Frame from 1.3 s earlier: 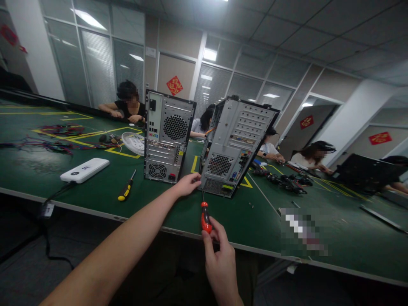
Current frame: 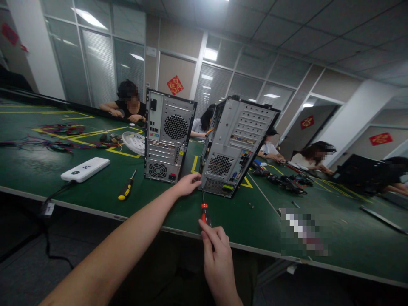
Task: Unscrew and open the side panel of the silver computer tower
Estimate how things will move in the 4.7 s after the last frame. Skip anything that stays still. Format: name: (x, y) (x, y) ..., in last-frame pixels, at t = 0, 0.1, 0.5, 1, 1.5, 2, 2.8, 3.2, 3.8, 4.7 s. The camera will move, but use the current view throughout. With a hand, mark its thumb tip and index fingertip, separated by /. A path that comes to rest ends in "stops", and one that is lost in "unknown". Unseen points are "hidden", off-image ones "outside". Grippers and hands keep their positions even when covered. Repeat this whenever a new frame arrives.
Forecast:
right hand: (205, 232)/(199, 220) (206, 231)/(205, 217) (208, 229)/(213, 218) (205, 231)/(205, 218) (207, 231)/(208, 216) (208, 233)/(201, 218) (203, 232)/(204, 220) (204, 232)/(206, 217) (210, 229)/(210, 214) (202, 229)/(209, 218)

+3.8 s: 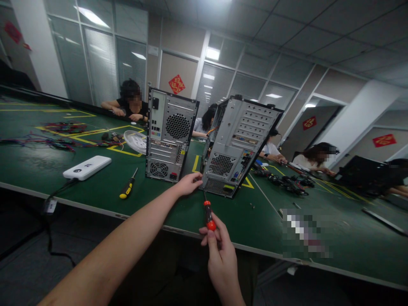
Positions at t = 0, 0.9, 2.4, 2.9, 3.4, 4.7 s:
right hand: (211, 228)/(211, 214) (203, 229)/(210, 217) (206, 227)/(210, 217) (206, 228)/(205, 216) (209, 226)/(211, 216) (206, 227)/(210, 216)

